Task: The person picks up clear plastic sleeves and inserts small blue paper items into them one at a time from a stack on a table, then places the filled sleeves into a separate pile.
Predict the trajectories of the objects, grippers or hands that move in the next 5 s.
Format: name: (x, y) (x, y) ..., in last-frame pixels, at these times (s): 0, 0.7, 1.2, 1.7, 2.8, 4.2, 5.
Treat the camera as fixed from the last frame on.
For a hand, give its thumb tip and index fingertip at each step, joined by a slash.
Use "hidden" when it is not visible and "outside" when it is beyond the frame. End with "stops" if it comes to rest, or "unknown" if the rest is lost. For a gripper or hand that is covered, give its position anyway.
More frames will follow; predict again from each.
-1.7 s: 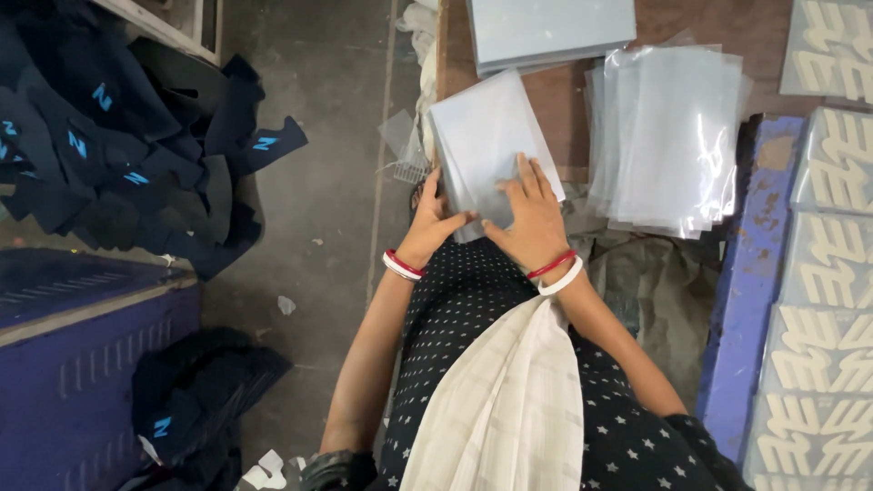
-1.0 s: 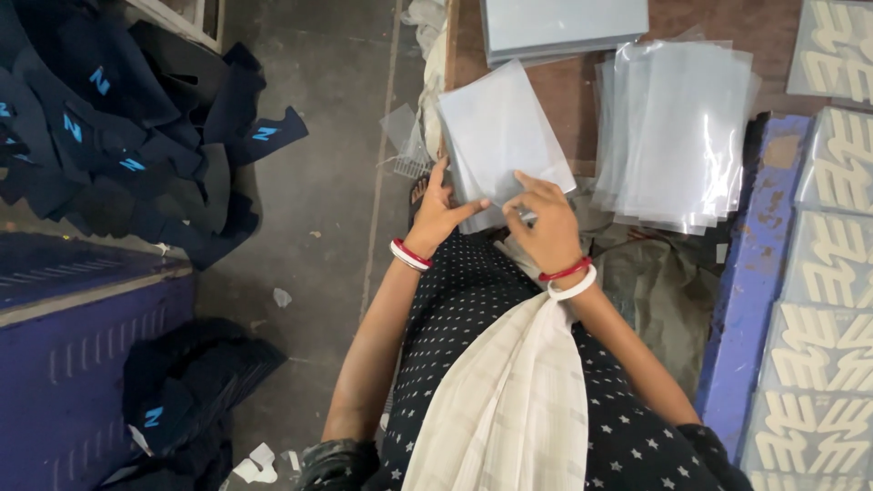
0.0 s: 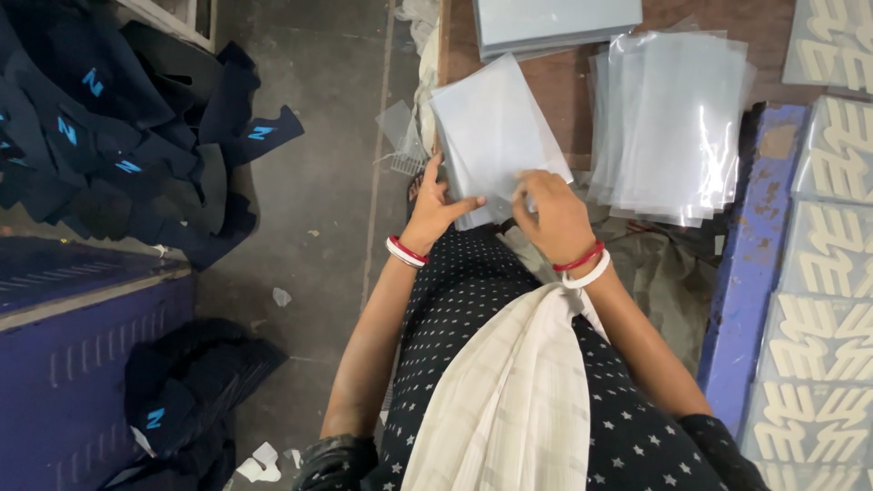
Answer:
small stack of translucent plastic sheets: (496, 139) (497, 148) (493, 147) (493, 145) (494, 146) (490, 151) (485, 156)
clear plastic sheet: (502, 132) (640, 133) (651, 135) (653, 136) (676, 128) hidden hidden
left hand: (480, 203)/(451, 150) (482, 203)/(449, 153) (497, 188)/(436, 156) (504, 181)/(432, 153) (484, 190)/(442, 151) (495, 191)/(448, 156) (473, 188)/(444, 155)
right hand: (514, 210)/(517, 201) (689, 161)/(727, 154) (719, 165)/(742, 157) (704, 185)/(726, 174) (719, 191)/(771, 203) (665, 149)/(681, 128) (723, 144)/(731, 140)

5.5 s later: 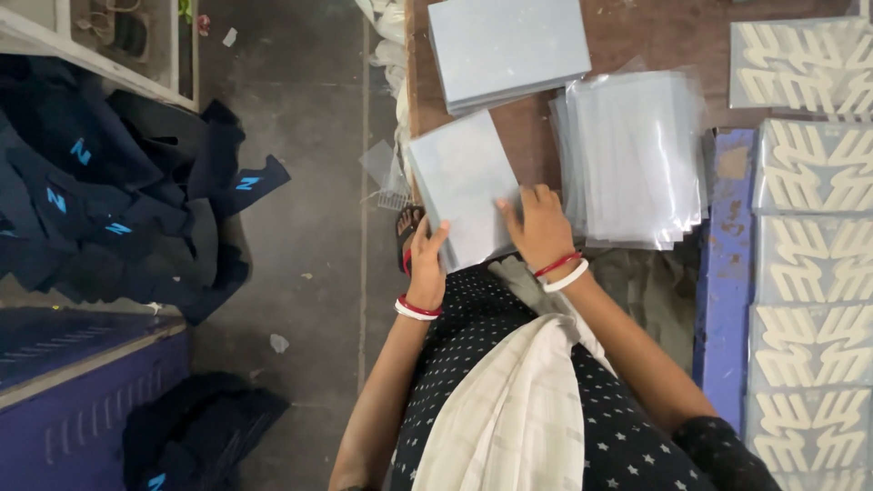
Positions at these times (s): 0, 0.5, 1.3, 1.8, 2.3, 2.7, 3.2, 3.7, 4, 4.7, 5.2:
clear plastic sheet: hidden hidden hidden hidden hidden hidden hidden (579, 159) (646, 137) (635, 139) (635, 139)
left hand: (443, 224)/(445, 207) (453, 224)/(446, 208) (459, 226)/(447, 207) (463, 224)/(449, 206) (461, 230)/(453, 215) (460, 228)/(455, 216) (461, 231)/(455, 219) (456, 229)/(449, 218) (450, 229)/(452, 218) (445, 229)/(449, 216) (440, 225)/(446, 213)
right hand: (500, 207)/(521, 196) (516, 210)/(528, 170) (566, 199)/(561, 188) (573, 194)/(569, 179) (521, 198)/(532, 183) (535, 213)/(523, 190) (540, 191)/(547, 181) (621, 189)/(626, 158) (660, 165)/(698, 138) (513, 222)/(514, 183) (513, 233)/(495, 206)

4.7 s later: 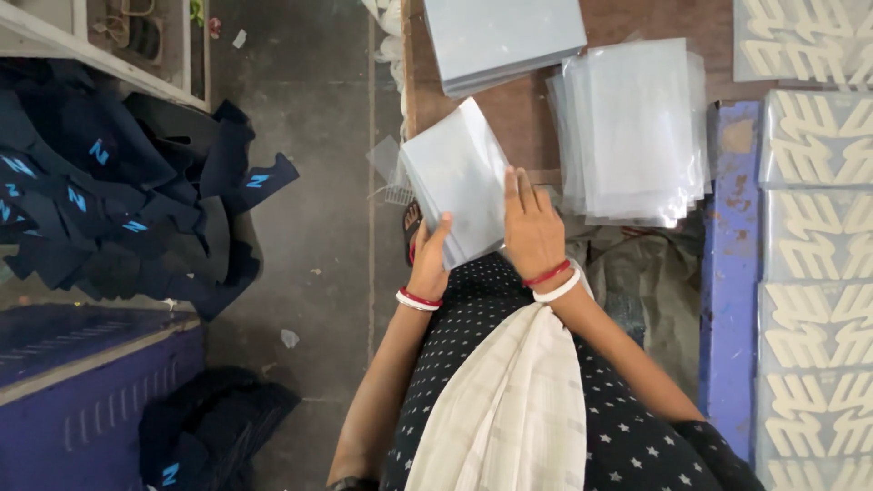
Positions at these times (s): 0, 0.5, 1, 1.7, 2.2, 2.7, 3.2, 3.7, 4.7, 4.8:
clear plastic sheet: (467, 175) (460, 180) (653, 117) (650, 119) hidden hidden hidden hidden hidden hidden
clear plastic sheet: hidden hidden hidden (472, 175) (472, 177) (642, 123) hidden hidden hidden hidden
right hand: (514, 208)/(513, 169) (513, 219)/(494, 191) (634, 156)/(646, 124) (521, 199)/(524, 182) (528, 189)/(526, 190) (597, 178)/(597, 158) (581, 191)/(575, 174) (523, 204)/(533, 183) (501, 208)/(523, 183) (506, 207)/(521, 176)

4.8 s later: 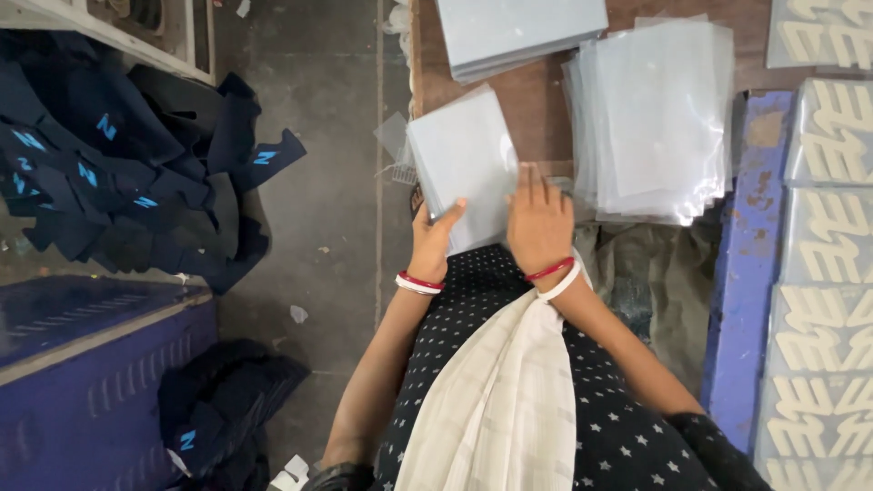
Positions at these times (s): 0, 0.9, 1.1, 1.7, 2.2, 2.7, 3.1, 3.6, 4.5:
clear plastic sheet: hidden hidden hidden hidden hidden (469, 165) (636, 127) (662, 122) hidden
right hand: (510, 197)/(527, 165) (499, 203)/(525, 168) (512, 216)/(504, 179) (532, 184)/(546, 171) (711, 147)/(723, 142) (502, 197)/(526, 164) (680, 159)/(685, 139) (508, 199)/(517, 187) (552, 173)/(548, 170)

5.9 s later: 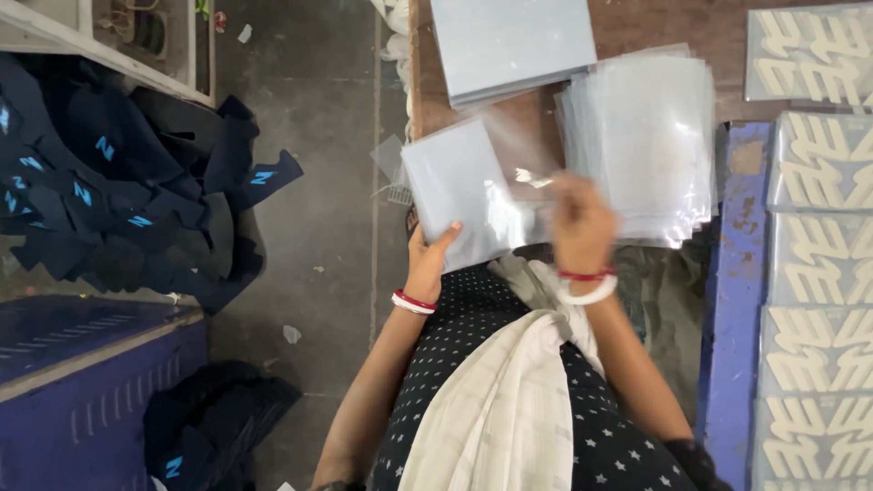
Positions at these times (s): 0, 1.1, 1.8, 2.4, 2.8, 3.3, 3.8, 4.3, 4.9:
clear plastic sheet: (507, 180) (638, 142) (648, 140) (648, 147) hidden hidden hidden hidden hidden
clear plastic sheet: hidden hidden hidden hidden hidden (452, 185) (457, 185) (463, 180) (638, 139)
right hand: (564, 194)/(560, 179) (685, 166)/(689, 158) (609, 182)/(625, 177) outside (510, 216)/(526, 197) (502, 234)/(500, 197) (467, 246)/(473, 213) (483, 228)/(484, 218) (641, 191)/(651, 177)

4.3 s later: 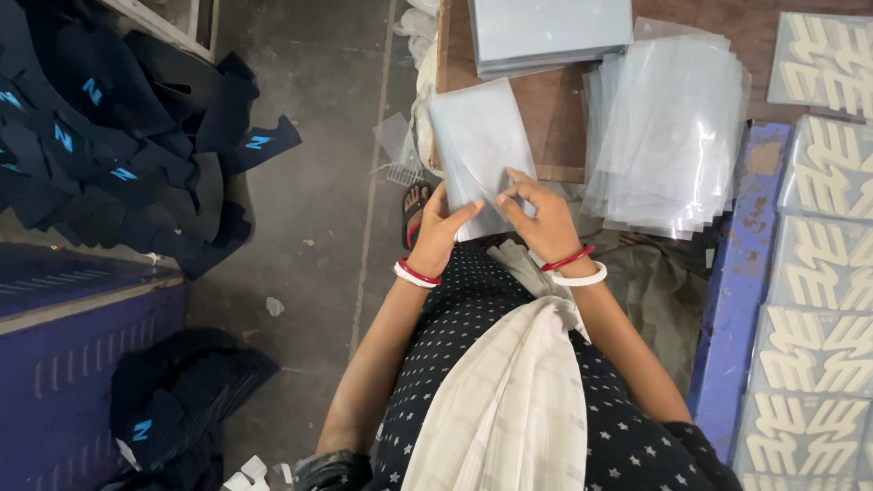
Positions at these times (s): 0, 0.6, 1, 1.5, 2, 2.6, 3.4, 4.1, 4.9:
small stack of translucent plastic sheets: (483, 158) (482, 159) (480, 160) (481, 161) (473, 163) (477, 164) (480, 180) (485, 181) (485, 189)
clear plastic sheet: (486, 153) (669, 124) (674, 128) hidden hidden hidden hidden hidden hidden
clear plastic sheet: hidden hidden (485, 156) (672, 118) (672, 121) hidden hidden hidden hidden
clear plastic sheet: hidden hidden hidden hidden (478, 158) (670, 122) hidden hidden hidden
clear plastic sheet: hidden hidden hidden hidden hidden hidden (656, 141) (687, 154) hidden
left hand: (477, 205)/(473, 177) (472, 203)/(464, 178) (474, 202)/(466, 180) (475, 203)/(461, 181) (470, 203)/(459, 182) (471, 197)/(462, 177) (475, 210)/(467, 194) (481, 214)/(476, 198) (471, 219)/(477, 202)
right hand: (502, 204)/(503, 194) (666, 177)/(677, 163) (518, 196)/(532, 176) (747, 167)/(746, 155) (522, 188)/(536, 174) (674, 166)/(699, 169) (722, 183)/(729, 161) (534, 210)/(548, 186) (530, 214)/(550, 196)

